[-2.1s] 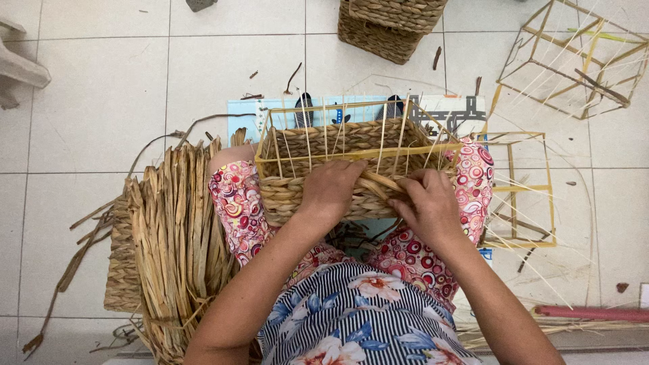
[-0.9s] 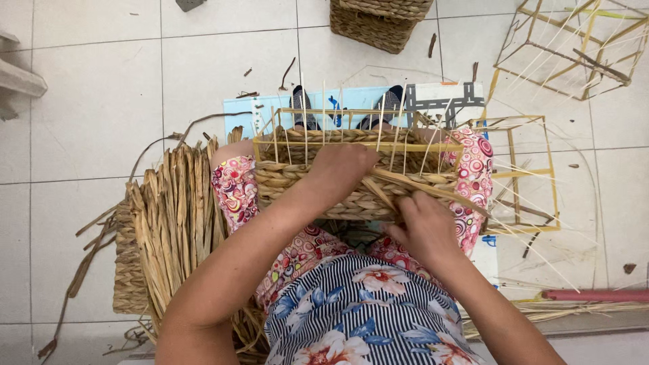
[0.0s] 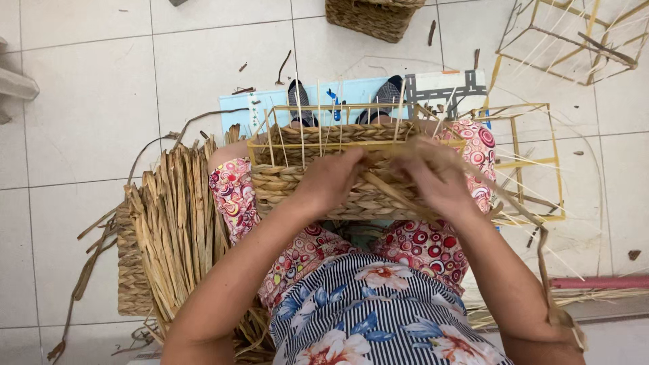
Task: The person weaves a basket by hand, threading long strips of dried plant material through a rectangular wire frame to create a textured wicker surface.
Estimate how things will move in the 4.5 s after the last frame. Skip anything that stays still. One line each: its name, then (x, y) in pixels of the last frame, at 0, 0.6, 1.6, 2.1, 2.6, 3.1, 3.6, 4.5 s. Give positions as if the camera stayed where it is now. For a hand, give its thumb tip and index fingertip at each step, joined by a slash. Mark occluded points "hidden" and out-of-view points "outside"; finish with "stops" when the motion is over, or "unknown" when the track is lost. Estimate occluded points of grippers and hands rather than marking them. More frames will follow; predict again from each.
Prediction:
left hand: (361, 168)/(357, 174) (363, 165)/(359, 171) (382, 171)/(382, 169) (371, 179)/(369, 178) (382, 171)/(376, 173) (390, 169)/(388, 163) (394, 163)/(391, 164) (393, 163)/(386, 170)
right hand: (398, 157)/(393, 172) (435, 183)/(434, 172) (412, 184)/(409, 174) (401, 167)/(390, 180) (407, 176)/(413, 167) (414, 221)/(427, 190) (411, 185)/(410, 174) (425, 187)/(432, 184)

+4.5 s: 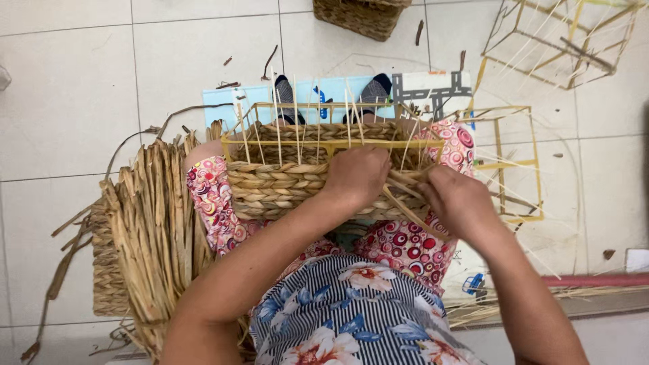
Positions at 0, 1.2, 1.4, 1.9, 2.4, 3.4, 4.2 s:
long dried plant strip: hidden hidden hidden hidden (118, 164) (478, 204) (506, 259)
left hand: (386, 163)/(378, 170) (185, 225)/(181, 227) (185, 221)/(179, 224) (184, 222)/(178, 225) (272, 225)/(268, 212) (343, 216)/(337, 207) (380, 232)/(376, 221)
right hand: (418, 187)/(425, 183) (357, 216)/(358, 195) (361, 221)/(361, 199) (363, 226)/(363, 205) (319, 261)/(315, 211) (562, 188)/(572, 184) (395, 239)/(390, 217)

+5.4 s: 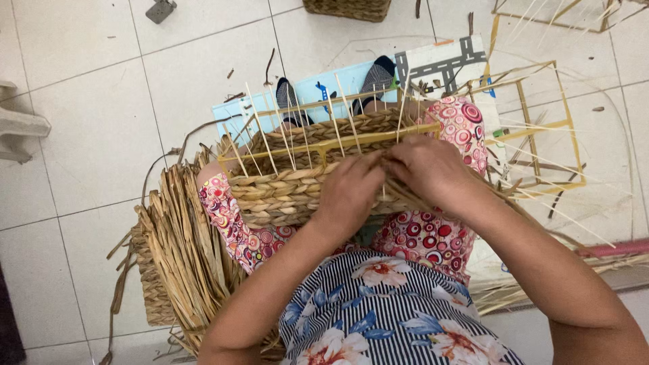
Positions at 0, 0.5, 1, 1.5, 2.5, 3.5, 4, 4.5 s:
long dried plant strip: (502, 203) (475, 188) (467, 184) (482, 144) (524, 185) (449, 158) (522, 108) (479, 133)
left hand: (379, 173)/(376, 172) (387, 153)/(392, 142) (384, 174)/(379, 166) (398, 168)/(395, 162) (395, 160)/(391, 157) (403, 156)/(410, 146) (411, 152)/(409, 151) (407, 160)/(410, 151)
right hand: (388, 168)/(396, 165) (394, 200)/(407, 180) (406, 199)/(407, 191) (421, 174)/(421, 170) (452, 175)/(460, 134) (423, 198)/(431, 189) (427, 166)/(436, 150) (424, 160)/(416, 146)

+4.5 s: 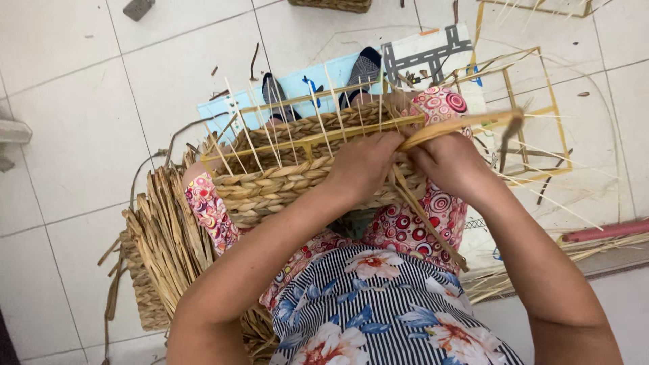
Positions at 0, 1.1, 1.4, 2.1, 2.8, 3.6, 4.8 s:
long dried plant strip: (467, 122) (432, 149) (452, 156) (448, 152) (435, 196) (444, 191) (440, 191)
left hand: (395, 153)/(398, 144) (401, 139)/(407, 128) (407, 142)/(403, 137) (411, 157)/(404, 151) (406, 144)/(410, 138) (402, 150)/(402, 147) (403, 150)/(406, 146)
right hand: (413, 152)/(404, 138) (424, 154)/(436, 134) (419, 190)/(417, 167) (446, 135)/(427, 116) (429, 159)/(426, 160) (415, 135)/(405, 130) (446, 120)/(442, 115)

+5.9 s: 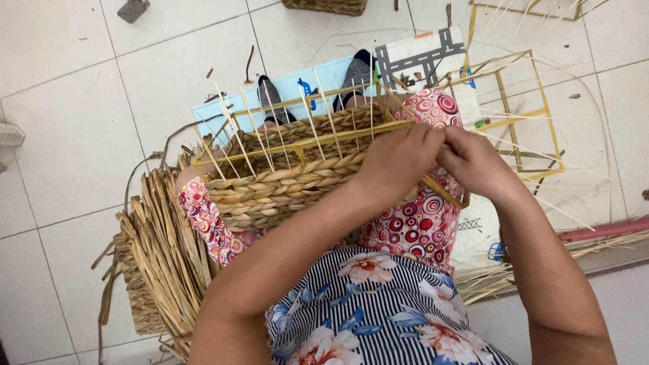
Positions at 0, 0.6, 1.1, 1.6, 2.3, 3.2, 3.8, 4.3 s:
rectangular wicker basket on wire frame: (307, 162) (313, 158) (326, 156) (329, 162) (322, 161) stops
long dried plant strip: (443, 194) (444, 131) (444, 74) (385, 150) (362, 159) (397, 153) (393, 195) (451, 184)
left hand: (427, 153)/(438, 129) (429, 154)/(421, 142) (382, 108)/(380, 111) (275, 192)/(278, 184) (272, 199)/(270, 193) (285, 198)/(281, 188) (281, 189)/(282, 180) (297, 184)/(300, 178)
right hand: (436, 151)/(437, 147) (431, 142)/(441, 134) (427, 143)/(418, 156) (384, 182)/(405, 143) (280, 194)/(274, 181) (338, 181)/(337, 161) (308, 242)/(313, 201) (332, 150)/(336, 146)

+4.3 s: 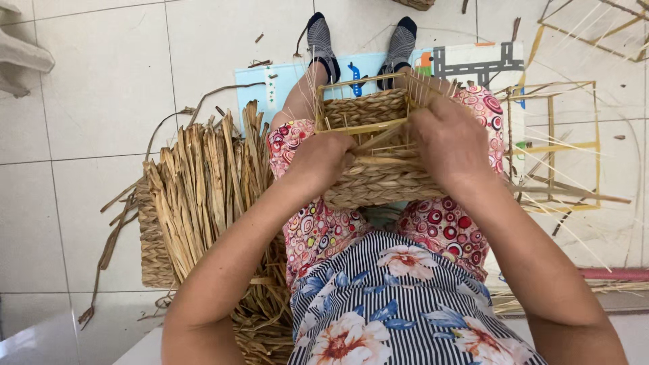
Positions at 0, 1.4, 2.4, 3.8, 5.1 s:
long dried plant strip: (517, 189) (501, 217) (396, 210) (428, 224) (483, 128)
left hand: (352, 159)/(354, 154) (344, 153)/(349, 142) (348, 157)/(347, 156) (353, 146)/(351, 138) (362, 158)/(371, 148)
right hand: (405, 130)/(410, 126) (357, 181)/(364, 172) (371, 171)/(364, 153) (459, 165)/(471, 168) (384, 170)/(383, 164)

